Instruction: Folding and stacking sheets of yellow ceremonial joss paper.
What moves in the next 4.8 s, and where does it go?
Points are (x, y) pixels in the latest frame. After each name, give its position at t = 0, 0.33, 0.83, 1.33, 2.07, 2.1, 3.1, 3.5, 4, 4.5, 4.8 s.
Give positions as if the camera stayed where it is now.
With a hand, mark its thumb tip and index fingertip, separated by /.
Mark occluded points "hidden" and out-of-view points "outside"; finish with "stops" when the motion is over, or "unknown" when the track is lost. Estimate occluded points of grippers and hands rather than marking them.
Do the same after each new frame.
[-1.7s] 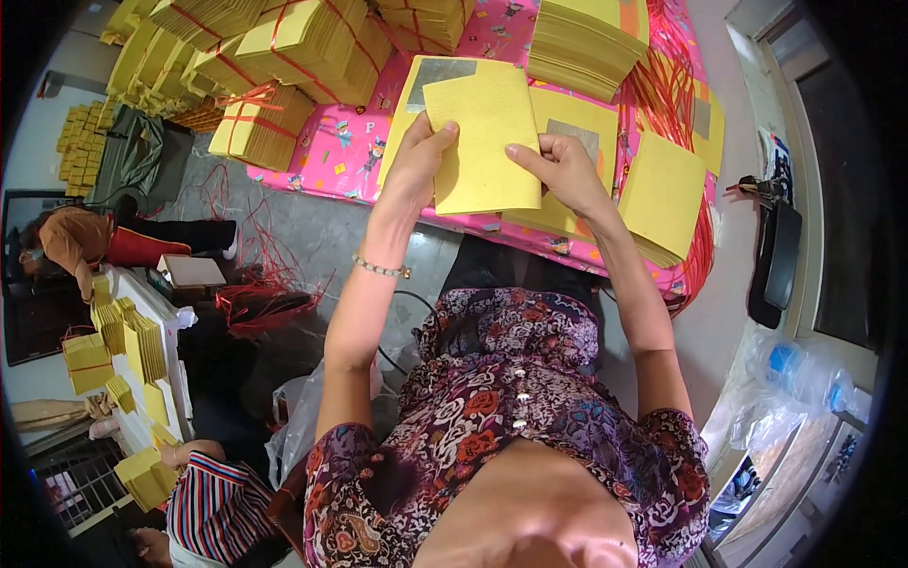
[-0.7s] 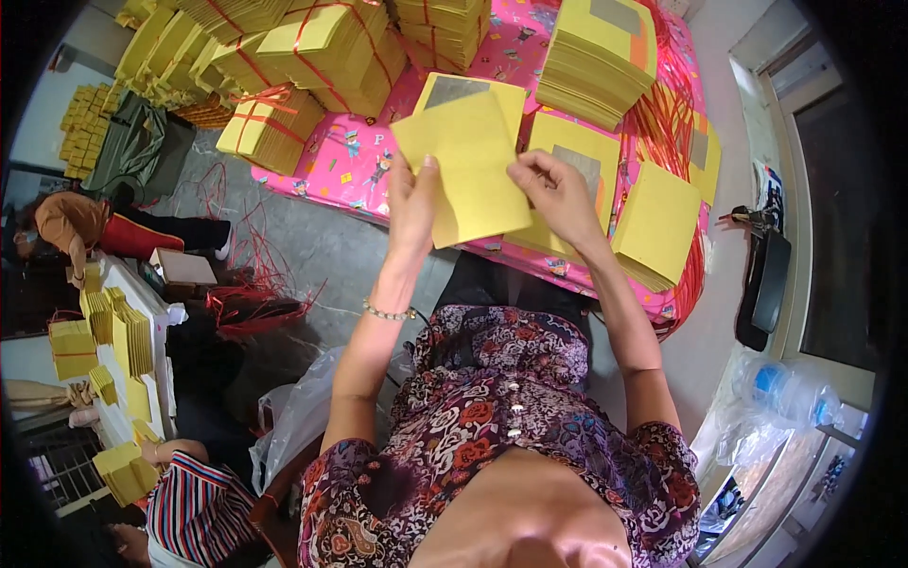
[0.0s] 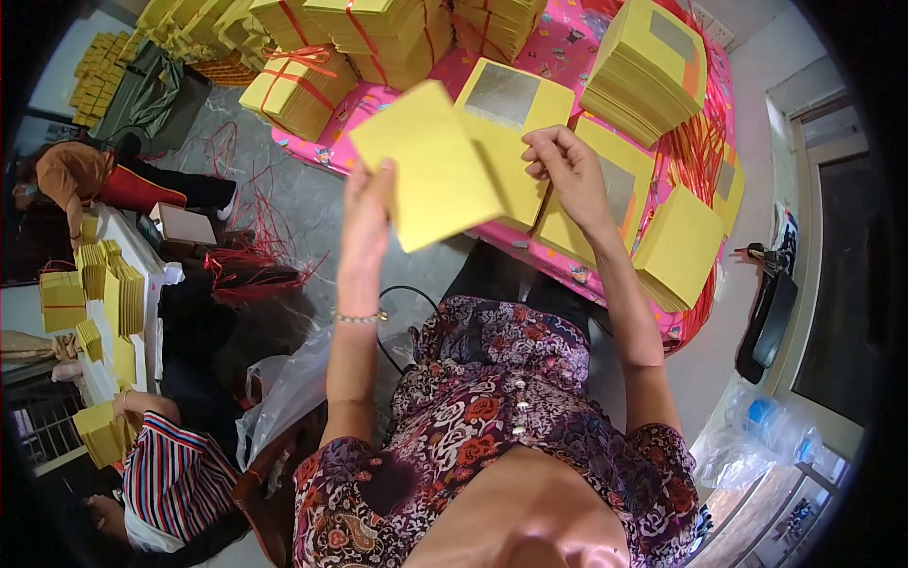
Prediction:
folded yellow joss paper: (427, 165) (352, 162) (384, 152) (372, 148) (372, 148) (372, 148) (372, 148) (372, 148) (372, 148) (382, 148) (389, 150)
left hand: (389, 160)/(394, 143) (327, 166)/(326, 155) (362, 154)/(355, 149) (411, 146)/(394, 129) (449, 155)/(437, 135) (449, 156)/(437, 135) (470, 209)/(441, 135) (469, 209)/(439, 135) (401, 115)/(419, 75) (377, 183)/(391, 167) (401, 154)/(389, 143)
right hand: (534, 143)/(526, 149) (520, 204)/(529, 175) (511, 226)/(521, 179) (525, 200)/(564, 157) (511, 212)/(557, 169) (511, 212)/(557, 169) (525, 88)/(541, 75) (526, 94)/(538, 78) (531, 103)/(538, 82) (530, 144)/(532, 122) (530, 161)/(534, 138)

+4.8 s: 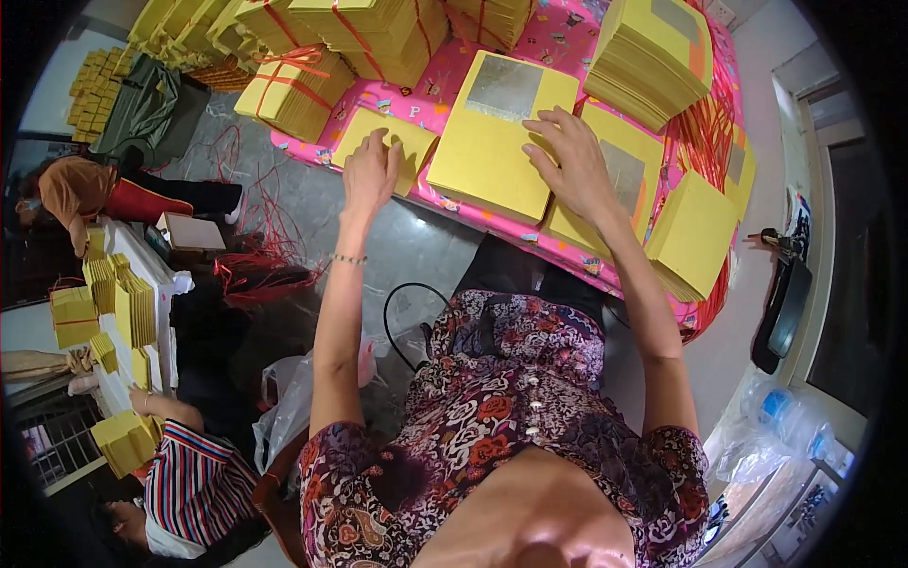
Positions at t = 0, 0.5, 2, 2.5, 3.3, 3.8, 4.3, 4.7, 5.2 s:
yellow joss sheets with silver foil: (499, 132) (499, 132) (502, 126) (501, 124) (507, 115) (495, 118) (502, 113) (511, 122) (519, 127)
left hand: (400, 150)/(388, 140) (422, 137)/(376, 123) (453, 192)/(428, 152) (447, 182)/(432, 151) (480, 180)/(483, 161) (490, 191)/(497, 161) (513, 153)/(508, 137) (514, 150)/(513, 142) unknown
right hand: (531, 150)/(534, 126) (547, 173)/(549, 150) (525, 188)/(531, 187) (524, 185)/(529, 186) (539, 155)/(556, 131) (503, 172)/(533, 119) (502, 189)/(524, 129) (536, 170)/(533, 142) (535, 171)/(539, 144)

